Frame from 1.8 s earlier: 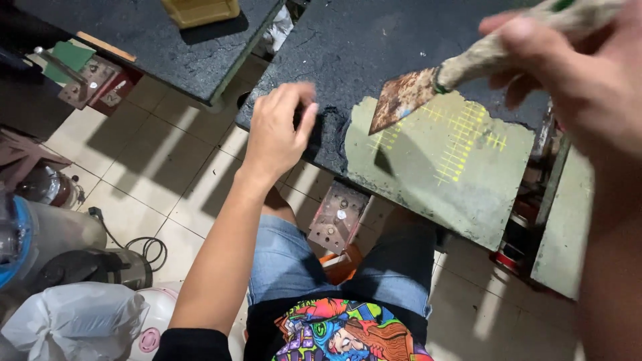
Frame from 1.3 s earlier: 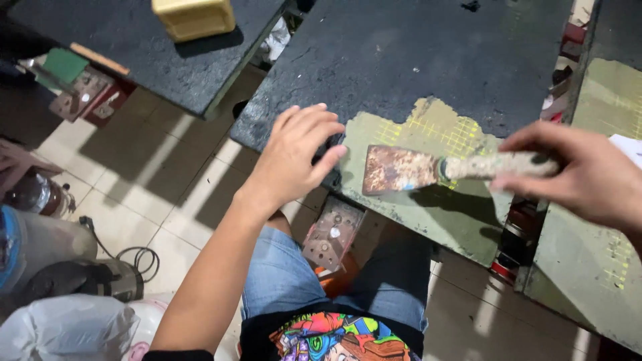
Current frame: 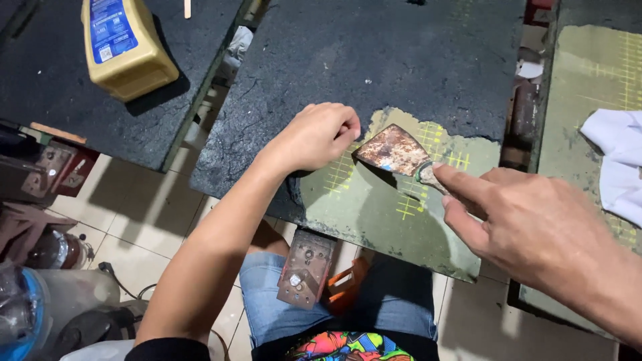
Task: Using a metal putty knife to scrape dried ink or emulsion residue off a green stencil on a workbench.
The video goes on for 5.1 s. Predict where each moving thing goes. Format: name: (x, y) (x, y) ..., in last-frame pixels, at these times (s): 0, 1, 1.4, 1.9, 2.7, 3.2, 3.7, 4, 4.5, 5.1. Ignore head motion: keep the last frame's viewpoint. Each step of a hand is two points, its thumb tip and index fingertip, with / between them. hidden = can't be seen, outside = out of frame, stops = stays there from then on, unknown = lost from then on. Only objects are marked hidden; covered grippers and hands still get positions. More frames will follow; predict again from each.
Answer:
rusty metal putty knife: (421, 169) (414, 172) (405, 165) (408, 164) (399, 165) (414, 169) (399, 160) (399, 163) (419, 162) (398, 160)
left hand: (355, 130)/(353, 139) (324, 152)/(342, 140) (326, 163)/(349, 151) (317, 154)/(338, 127) (325, 164)/(347, 124) (317, 149)/(325, 104) (322, 147)/(330, 105) (320, 144)/(325, 100) (318, 143)/(321, 100) (339, 168)/(350, 109)
right hand: (450, 209)/(443, 171) (446, 196)/(440, 168) (438, 188)/(431, 164) (441, 189)/(430, 157) (426, 192)/(422, 163) (442, 195)/(436, 162) (430, 179)/(435, 175) (424, 187)/(420, 159) (450, 184)/(441, 159) (417, 175)/(421, 155)

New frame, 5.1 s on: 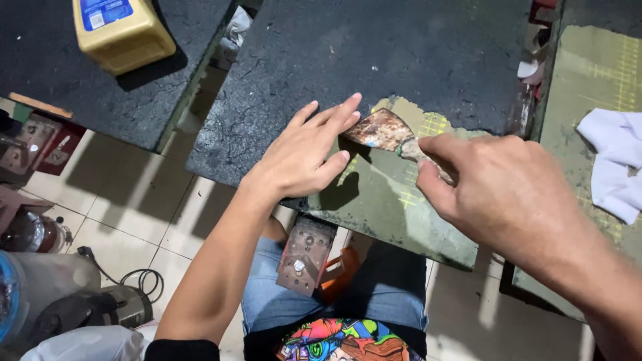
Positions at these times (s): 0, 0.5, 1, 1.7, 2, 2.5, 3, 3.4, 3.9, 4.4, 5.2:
rusty metal putty knife: (405, 146) (404, 153) (422, 122) (411, 153) (404, 147) (402, 154) (477, 90) (412, 150) (402, 144) (399, 152) (408, 135)
left hand: (343, 153)/(357, 93) (342, 152)/(355, 89) (324, 127)/(335, 72) (337, 132)/(350, 100) (344, 139)/(356, 111) (343, 137)/(354, 107) (339, 138)/(350, 95) (340, 134)/(354, 107) (342, 139)/(352, 108) (339, 135)/(353, 104) (336, 137)/(348, 106)
right hand: (425, 161)/(427, 142) (426, 176)/(421, 151) (454, 142)/(448, 126) (435, 179)/(436, 153) (425, 170)/(429, 148) (420, 183)/(425, 159) (519, 114)/(512, 95) (444, 172)/(444, 149) (424, 169)/(429, 149) (417, 180)/(419, 158) (434, 150)/(438, 137)

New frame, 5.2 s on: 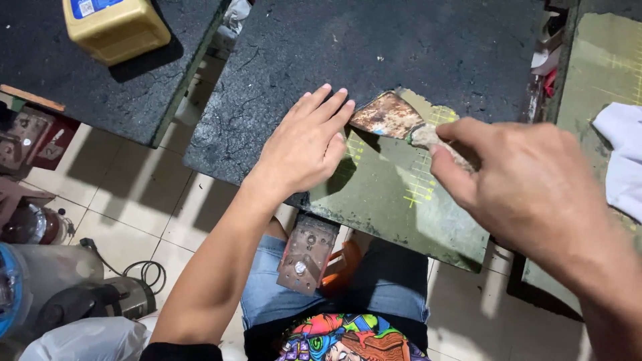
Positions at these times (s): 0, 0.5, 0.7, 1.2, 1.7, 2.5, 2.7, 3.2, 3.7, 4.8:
rusty metal putty knife: (415, 132) (410, 128) (412, 128) (413, 144) (414, 144) (421, 138) (416, 133) (409, 143) (408, 143) (409, 130)
left hand: (340, 134)/(352, 101) (339, 134)/(354, 103) (339, 132)/(355, 103) (342, 133)/(355, 101) (336, 129)/(335, 67) (344, 131)/(358, 97) (341, 134)/(350, 80) (342, 139)/(348, 97) (326, 122)/(325, 58) (333, 130)/(338, 95)
right hand: (443, 149)/(447, 134) (433, 145)/(441, 133) (431, 150)/(436, 131) (432, 165)/(438, 150) (437, 164)/(438, 153) (446, 157)/(449, 139) (441, 148)/(443, 135) (425, 162)/(433, 148) (426, 160)/(432, 148) (431, 142)/(437, 129)

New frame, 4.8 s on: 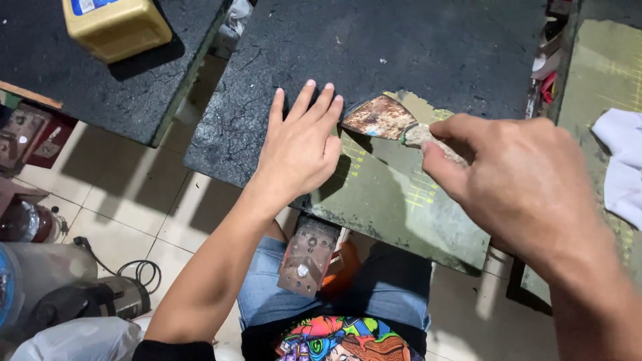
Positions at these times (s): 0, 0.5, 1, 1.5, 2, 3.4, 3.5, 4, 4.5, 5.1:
rusty metal putty knife: (409, 134) (401, 147) (418, 134) (400, 140) (398, 143) (389, 138) (387, 145) (423, 130) (395, 134) (389, 134)
left hand: (333, 133)/(338, 97) (320, 123)/(325, 87) (309, 113)/(321, 81) (303, 111)/(324, 87) (314, 119)/(334, 92) (299, 110)/(317, 78) (297, 109)/(314, 74) (299, 106)/(311, 68) (301, 108)/(311, 67) (325, 129)/(336, 91)
right hand: (432, 147)/(438, 134) (412, 164)/(425, 152) (453, 147)/(444, 140) (420, 154)/(425, 146) (415, 159)/(421, 148) (397, 163)/(403, 140) (399, 170)/(403, 142) (443, 154)/(437, 137) (411, 155)/(417, 143) (402, 156)/(409, 137)

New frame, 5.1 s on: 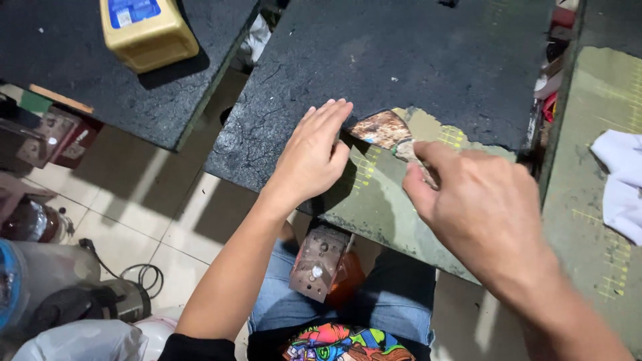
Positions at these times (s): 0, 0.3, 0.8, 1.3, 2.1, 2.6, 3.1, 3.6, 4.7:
rusty metal putty knife: (402, 146) (407, 165) (454, 132) (472, 158) (408, 152) (406, 146) (405, 157) (413, 154) (406, 144)
left hand: (341, 140)/(351, 105) (345, 142)/(354, 105) (346, 127)/(337, 81) (390, 118)/(377, 62) (363, 88)/(373, 67) (346, 71)/(357, 46) (362, 187)/(376, 153) (360, 200)/(380, 159) (360, 200)/(377, 146)
right hand: (415, 167)/(420, 150) (418, 188)/(417, 168) (488, 151)/(468, 137) (494, 199)/(491, 165) (422, 175)/(433, 163) (417, 170)/(420, 146) (416, 183)/(418, 164) (429, 180)/(427, 160) (418, 166)/(424, 146)

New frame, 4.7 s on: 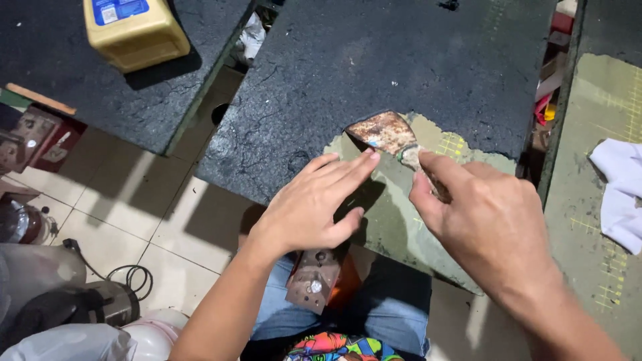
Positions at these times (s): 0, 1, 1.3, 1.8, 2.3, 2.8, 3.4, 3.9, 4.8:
rusty metal putty knife: (406, 152) (418, 154) (429, 144) (407, 153) (402, 155) (455, 133) (407, 153) (407, 152) (438, 134)
left hand: (358, 209)/(376, 155) (352, 209)/(378, 176) (350, 210)/(374, 177) (355, 222)/(382, 180) (357, 222)/(384, 189) (354, 217)/(378, 185) (354, 221)/(380, 188) (358, 222)/(383, 190) (355, 218)/(380, 180)
right hand: (419, 176)/(424, 155) (437, 176)/(432, 157) (457, 165)/(452, 148) (424, 173)/(425, 158) (417, 177)/(421, 161) (479, 163)/(467, 147) (421, 171)/(425, 158) (420, 174)/(425, 156) (470, 153)/(455, 144)

